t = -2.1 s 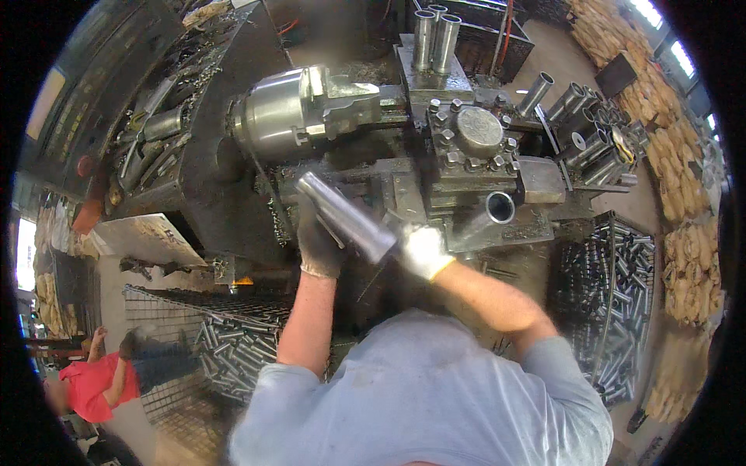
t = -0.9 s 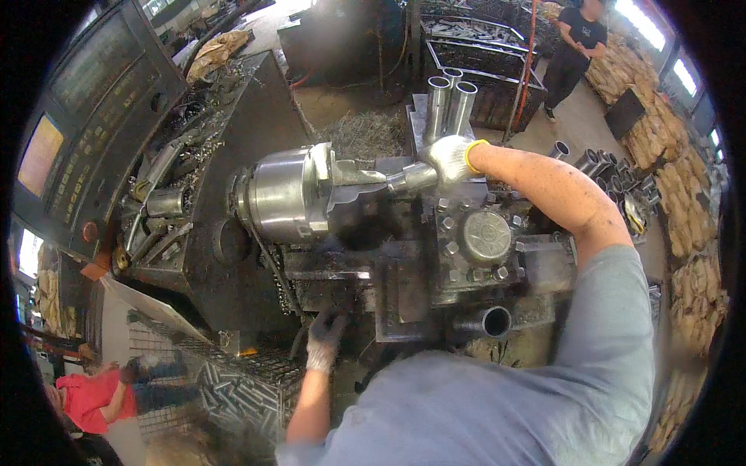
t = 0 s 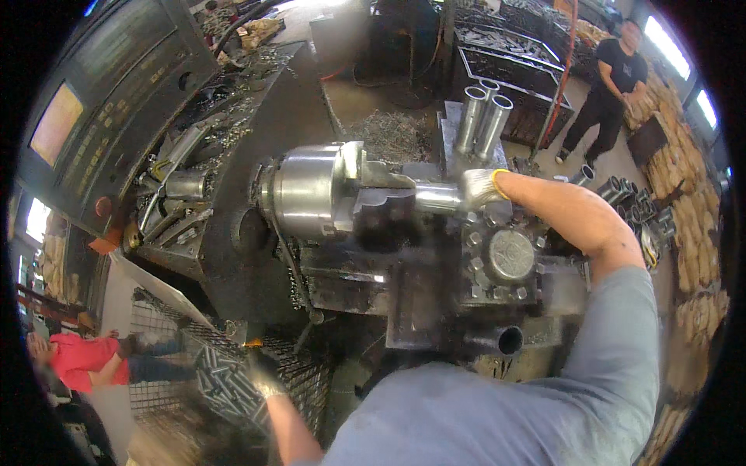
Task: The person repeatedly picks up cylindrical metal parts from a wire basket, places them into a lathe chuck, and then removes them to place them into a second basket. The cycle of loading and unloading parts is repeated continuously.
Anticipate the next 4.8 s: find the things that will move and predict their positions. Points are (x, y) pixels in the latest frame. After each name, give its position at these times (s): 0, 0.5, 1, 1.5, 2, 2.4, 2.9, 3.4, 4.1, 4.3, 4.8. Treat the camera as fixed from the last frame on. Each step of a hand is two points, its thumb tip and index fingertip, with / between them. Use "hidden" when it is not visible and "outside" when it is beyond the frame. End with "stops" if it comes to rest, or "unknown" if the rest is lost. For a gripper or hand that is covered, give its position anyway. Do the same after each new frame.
flared steel tube: (436, 197) (419, 198) (416, 193) (422, 197) (422, 197) (422, 197) (422, 197) hidden hidden hidden hidden
flared steel tube: (494, 340) (494, 340) (494, 340) (494, 340) (494, 340) (494, 340) (467, 341) outside outside hidden hidden
left hand: (254, 351)/(259, 354) (243, 352)/(256, 355) (238, 344)/(247, 344) (205, 332)/(189, 327) (148, 171)/(128, 151) (336, 377)/(331, 369) (368, 454)/(361, 449) outside outside outside unknown
right hand: (472, 212)/(471, 205) (428, 213)/(438, 201) (425, 211)/(433, 202) (543, 214)/(543, 198) (558, 329)/(559, 314) (530, 349)/(534, 328) (452, 342)/(464, 327) outside outside unknown

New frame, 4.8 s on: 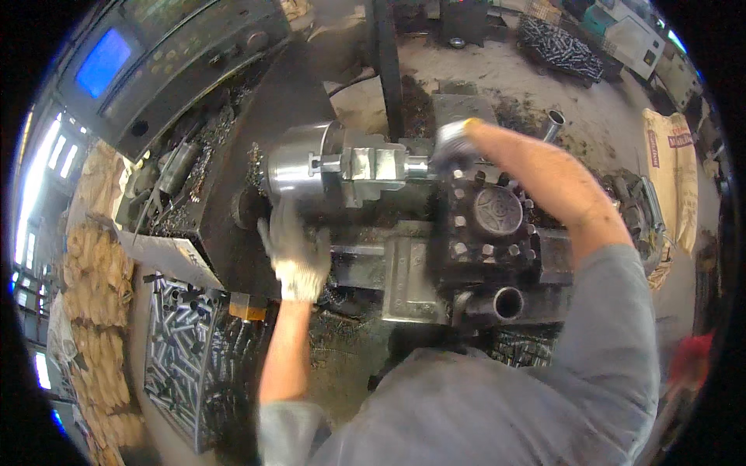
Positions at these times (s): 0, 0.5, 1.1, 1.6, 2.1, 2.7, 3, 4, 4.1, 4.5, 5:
flared steel tube: (492, 305) (492, 305) (492, 305) (492, 305) (492, 305) (492, 305) (492, 305) (369, 332) (360, 322) (353, 268) (419, 149)
flared steel tube: (417, 168) (416, 165) (428, 157) (436, 153) (469, 147) (333, 282) (400, 308) (407, 339) hidden hidden hidden
short split metal sleeve: hidden hidden hidden hidden hidden (359, 255) (382, 271) (401, 282) (402, 280) (362, 267) hidden
left hand: (320, 234)/(292, 200) (337, 161)/(331, 141) (345, 159)/(336, 148) (350, 152)/(341, 129) (356, 146)/(340, 116) (389, 286)/(384, 262) (397, 284)/(395, 276) (363, 296)/(392, 306) (358, 290)/(380, 294) (325, 251)/(355, 238) (352, 266)/(350, 254)
right hand: (448, 164)/(452, 160) (445, 172)/(441, 158) (455, 165)/(453, 156) (473, 149)/(466, 136) (507, 140)/(496, 123) (400, 321)/(413, 265) (398, 334)/(418, 301) (419, 326)/(419, 293) (403, 316)/(401, 284) (357, 287)/(381, 259) (454, 142)/(438, 125)

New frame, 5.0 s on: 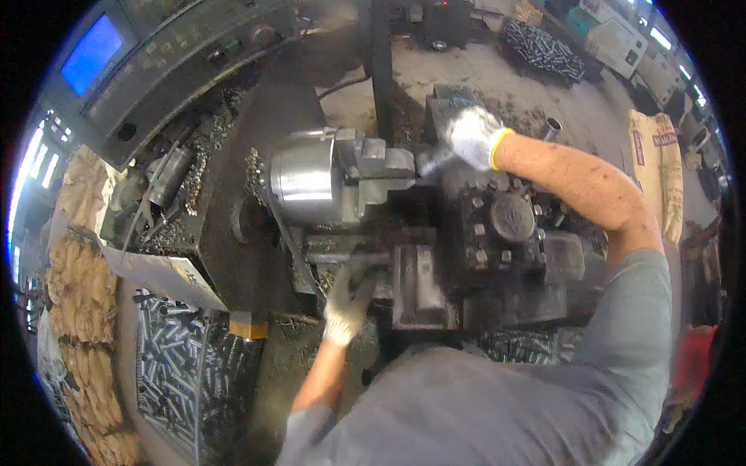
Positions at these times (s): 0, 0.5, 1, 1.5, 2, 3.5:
flared steel tube: (436, 162) (430, 173) (427, 175) (427, 175) hidden hidden
left hand: (367, 283)/(363, 271) (243, 343)/(254, 335) (245, 339)/(230, 337) (276, 75)/(242, 41) outside (240, 438)/(242, 439)
right hand: (469, 156)/(452, 137) (442, 190)/(443, 176) (494, 193)/(489, 163) (445, 347)/(435, 323) (364, 406)/(355, 400) (188, 368)/(190, 360)

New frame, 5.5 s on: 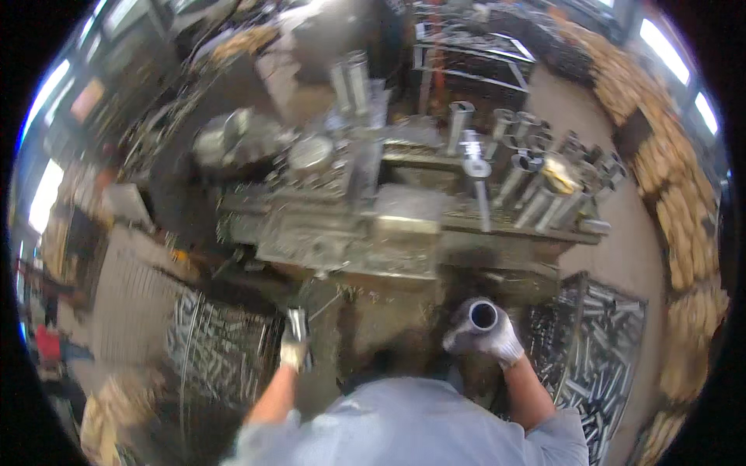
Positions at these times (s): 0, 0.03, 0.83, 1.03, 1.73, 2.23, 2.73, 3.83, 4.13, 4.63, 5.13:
flared steel tube: (283, 137) (283, 137) (283, 137) (283, 137) (291, 134) (293, 139) (296, 129) (274, 258) (324, 269) (308, 231) (307, 238)
flared steel tube: (476, 323) (459, 317) (322, 236) (314, 232) (314, 232) (314, 232) (314, 232) (314, 232) (314, 232) (269, 244) (225, 266)
flared steel tube: (300, 336) (295, 330) (288, 202) (270, 203) stops
short split metal sleeve: hidden hidden hidden hidden hidden hidden hidden (262, 268) (280, 246) stops
left hand: (315, 339)/(295, 325) (310, 332)/(291, 318) (306, 225)/(294, 195) (268, 202)/(255, 169) (252, 145)/(245, 124) (237, 139)/(236, 109) (231, 142)/(225, 114) (260, 246)/(276, 243) (265, 262)/(267, 254) (300, 261)/(289, 240) (213, 251)/(241, 250)
right hand: (462, 343)/(467, 321) (445, 337)/(450, 312) (342, 251)/(344, 230) (352, 168)/(356, 155) (312, 148)/(316, 135) (313, 159)/(322, 153) (332, 144)/(340, 135) (289, 292)/(306, 288) (335, 298)/(337, 269) (318, 268)/(324, 237) (321, 257)/(338, 239)

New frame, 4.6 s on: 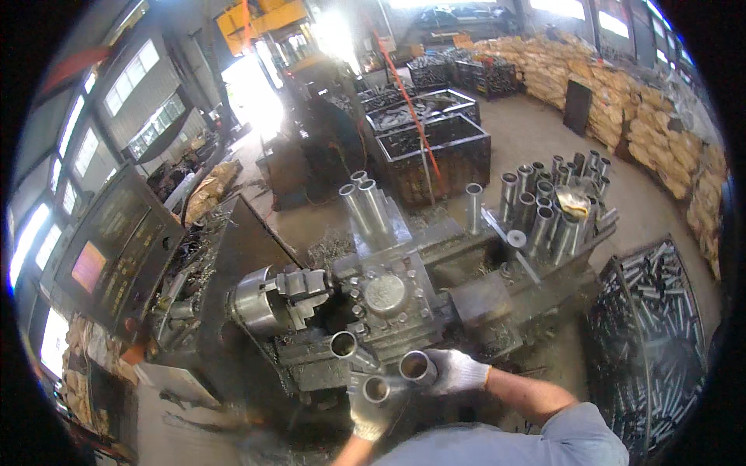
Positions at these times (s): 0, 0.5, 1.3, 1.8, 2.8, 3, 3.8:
flared steel tube: (377, 394) (326, 424) (320, 424) (325, 424) (324, 431) (322, 431) (328, 440)
short split metal sleeve: (365, 385) (364, 385) (364, 385) (364, 385) (372, 382) (374, 379) (389, 361)
left hand: (401, 393)/(382, 379) (296, 410)/(326, 401) (300, 402)/(323, 400) (305, 404)/(328, 401) (303, 412)/(322, 407) (305, 413)/(323, 408) (312, 424)/(326, 414)
right hand: (422, 392)/(412, 363) (412, 380)/(420, 358) (418, 417)/(424, 405) (396, 417)/(399, 405) (387, 395)/(388, 383) (390, 392)/(390, 378) (403, 375)/(400, 360)

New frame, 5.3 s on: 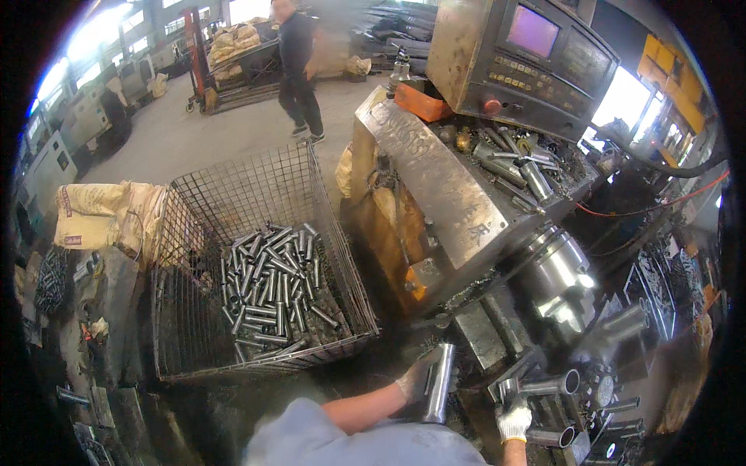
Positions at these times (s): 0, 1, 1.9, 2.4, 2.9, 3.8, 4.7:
flared steel tube: (439, 383) (463, 372) (587, 353) (580, 332) (576, 323) (583, 328) (583, 328)
short split metal sleeve: (507, 390) (452, 399) hidden hidden hidden hidden hidden
left hand: (440, 350)/(452, 359) (458, 345)/(473, 362) (530, 350)/(537, 334) (385, 303)/(392, 310) (369, 273)/(378, 288) (466, 233)/(470, 217) (379, 390)/(373, 388)
right hand: (498, 407)/(510, 395) (474, 391)/(468, 389) (580, 382)/(601, 343) (578, 355)/(582, 338) (568, 341)/(574, 328) (615, 423)/(620, 419) (530, 453)/(555, 438)

